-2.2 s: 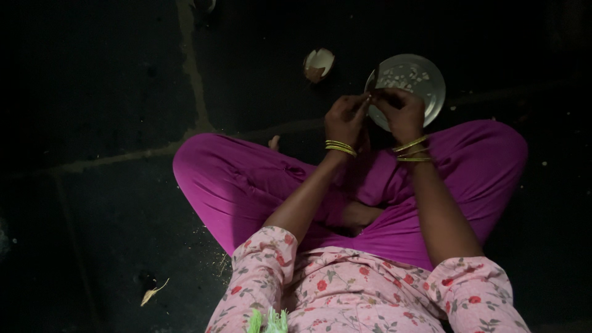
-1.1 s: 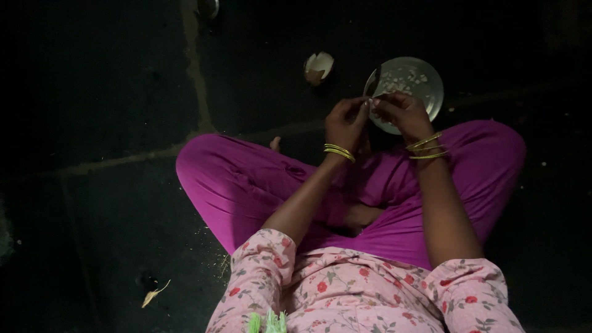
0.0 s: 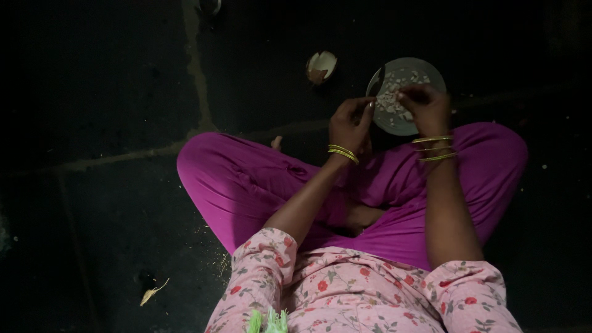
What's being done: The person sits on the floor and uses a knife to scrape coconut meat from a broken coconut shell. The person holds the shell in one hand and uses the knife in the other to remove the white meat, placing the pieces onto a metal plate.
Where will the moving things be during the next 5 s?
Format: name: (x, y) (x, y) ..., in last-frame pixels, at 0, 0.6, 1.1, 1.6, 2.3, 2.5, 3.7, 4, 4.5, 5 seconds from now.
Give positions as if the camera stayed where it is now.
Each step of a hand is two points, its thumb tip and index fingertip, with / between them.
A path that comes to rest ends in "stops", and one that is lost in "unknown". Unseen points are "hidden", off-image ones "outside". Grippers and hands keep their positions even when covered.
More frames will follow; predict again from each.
small piece of coconut meat: (400, 95) (377, 100) (373, 101) (371, 101) (384, 97) (377, 98) stops
right hand: (399, 97)/(403, 90) (380, 101)/(380, 95) (373, 103)/(376, 97) (374, 103)/(374, 97) (396, 96)/(387, 95) (385, 97)/(380, 100) (380, 99)/(385, 88) (380, 98)/(385, 87) (379, 97)/(388, 87) (375, 98)/(389, 89)

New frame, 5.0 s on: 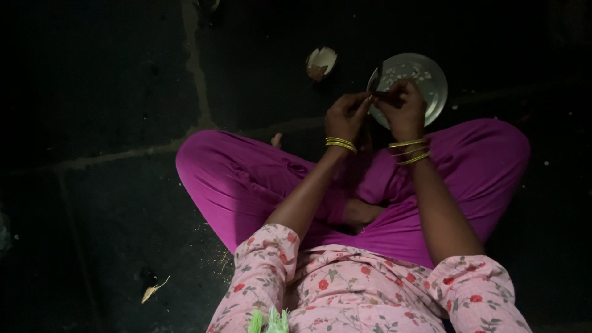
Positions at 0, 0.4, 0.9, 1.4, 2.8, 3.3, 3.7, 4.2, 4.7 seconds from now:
small piece of coconut meat: (374, 95) (371, 97) (375, 104) (400, 92) (377, 94) stops
right hand: (374, 98)/(389, 89) (371, 101)/(384, 90) (381, 103)/(373, 100) (400, 93)/(408, 92) (379, 98)/(388, 79) (378, 99)/(391, 77) (376, 98)/(391, 78) (376, 99)/(391, 82) (380, 94)/(385, 80)

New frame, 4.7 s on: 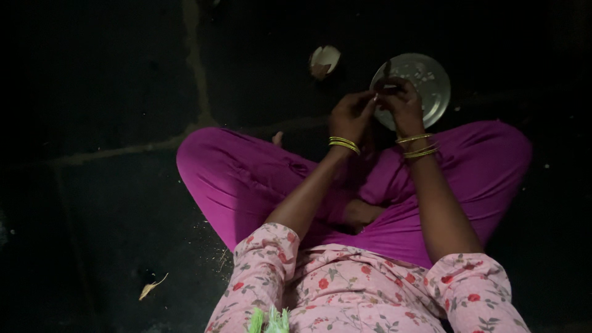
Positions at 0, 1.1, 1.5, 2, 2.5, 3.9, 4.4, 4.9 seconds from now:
right hand: (383, 93)/(388, 79) (386, 98)/(385, 94) (408, 86)/(412, 73) (398, 87)/(399, 76) (386, 98)/(387, 88) (381, 93)/(384, 86) (382, 94)/(390, 78) (378, 96)/(393, 77)

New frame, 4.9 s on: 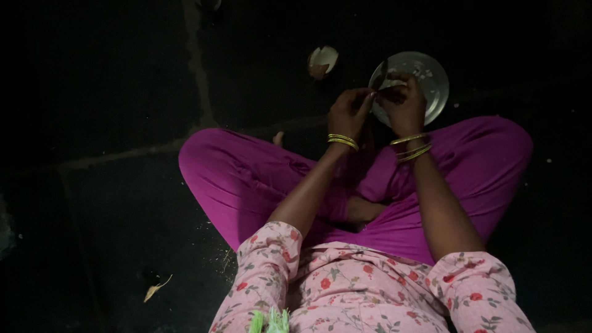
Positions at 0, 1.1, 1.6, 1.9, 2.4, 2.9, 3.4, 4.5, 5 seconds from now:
round metal plate: (409, 90) (409, 90) (400, 92) (417, 77) (418, 73) (429, 74) stops
broken coconut half: (323, 62) (323, 62) (317, 67) (316, 69) (332, 56) (364, 90) (356, 109) (355, 104) (363, 98)
left hand: (372, 95)/(369, 91) (363, 96)/(366, 88) (346, 96)/(318, 66) (324, 83)/(298, 63) (332, 72)/(314, 55) (359, 118)/(346, 80) (338, 95)/(360, 80) (352, 126)/(352, 77) (349, 117)/(346, 74)
right hand: (376, 96)/(390, 77) (405, 90)/(398, 82) (375, 134)/(383, 126) (384, 111)/(385, 103) (396, 83)/(396, 75) (388, 100)/(376, 84) (387, 106)/(363, 92) (357, 116)/(369, 88) (357, 119)/(373, 84)

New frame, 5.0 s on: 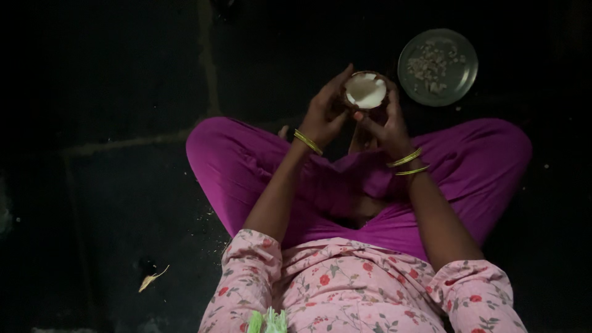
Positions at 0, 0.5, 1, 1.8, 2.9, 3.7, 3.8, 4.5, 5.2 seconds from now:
broken coconut half: (365, 92) (366, 100) (372, 98) (377, 97) (366, 87) (368, 90) (368, 91) (359, 100) (352, 84)
left hand: (351, 111)/(348, 66) (360, 110)/(352, 88) (358, 117)/(357, 81) (367, 122)/(364, 81) (368, 110)/(349, 73) (372, 122)/(354, 67) (375, 124)/(354, 69) (379, 121)/(353, 77) (359, 96)/(334, 59)
right hand: (359, 113)/(376, 77) (367, 102)/(371, 81) (374, 102)/(377, 81) (388, 105)/(391, 74) (369, 108)/(378, 80) (373, 112)/(391, 68) (373, 113)/(389, 69) (351, 118)/(373, 77) (360, 111)/(375, 74)

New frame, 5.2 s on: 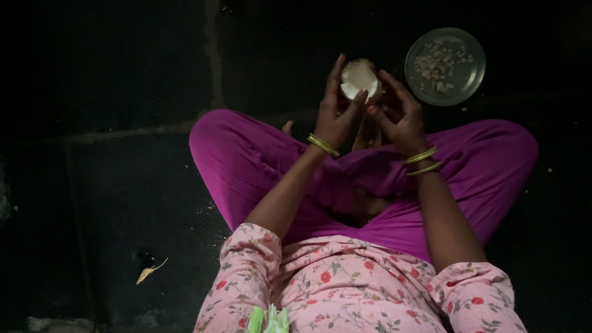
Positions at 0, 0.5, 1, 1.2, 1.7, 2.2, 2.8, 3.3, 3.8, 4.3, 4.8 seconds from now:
broken coconut half: (360, 81) (368, 90) (352, 97) (351, 98) (317, 80) (324, 84) (352, 99) (361, 89) (360, 91) (358, 91) (358, 98)
brown coconut shell fragment: hidden hidden hidden hidden (380, 110) (367, 107) (309, 78) stops
left hand: (366, 94)/(342, 57) (367, 104)/(348, 59) (353, 86)/(358, 75) (354, 85)/(360, 80) (302, 78)/(317, 60) (298, 68)/(323, 62) (337, 78)/(360, 79) (366, 106)/(357, 67) (365, 103)/(353, 70) (362, 96)/(353, 72) (353, 98)/(351, 75)
right hand: (367, 109)/(383, 72) (371, 108)/(380, 78) (361, 116)/(362, 91) (362, 116)/(361, 95) (374, 113)/(361, 101) (368, 102)/(364, 87) (365, 107)/(359, 89) (367, 112)/(375, 75) (361, 106)/(375, 75) (359, 103)/(371, 78) (350, 111)/(366, 82)

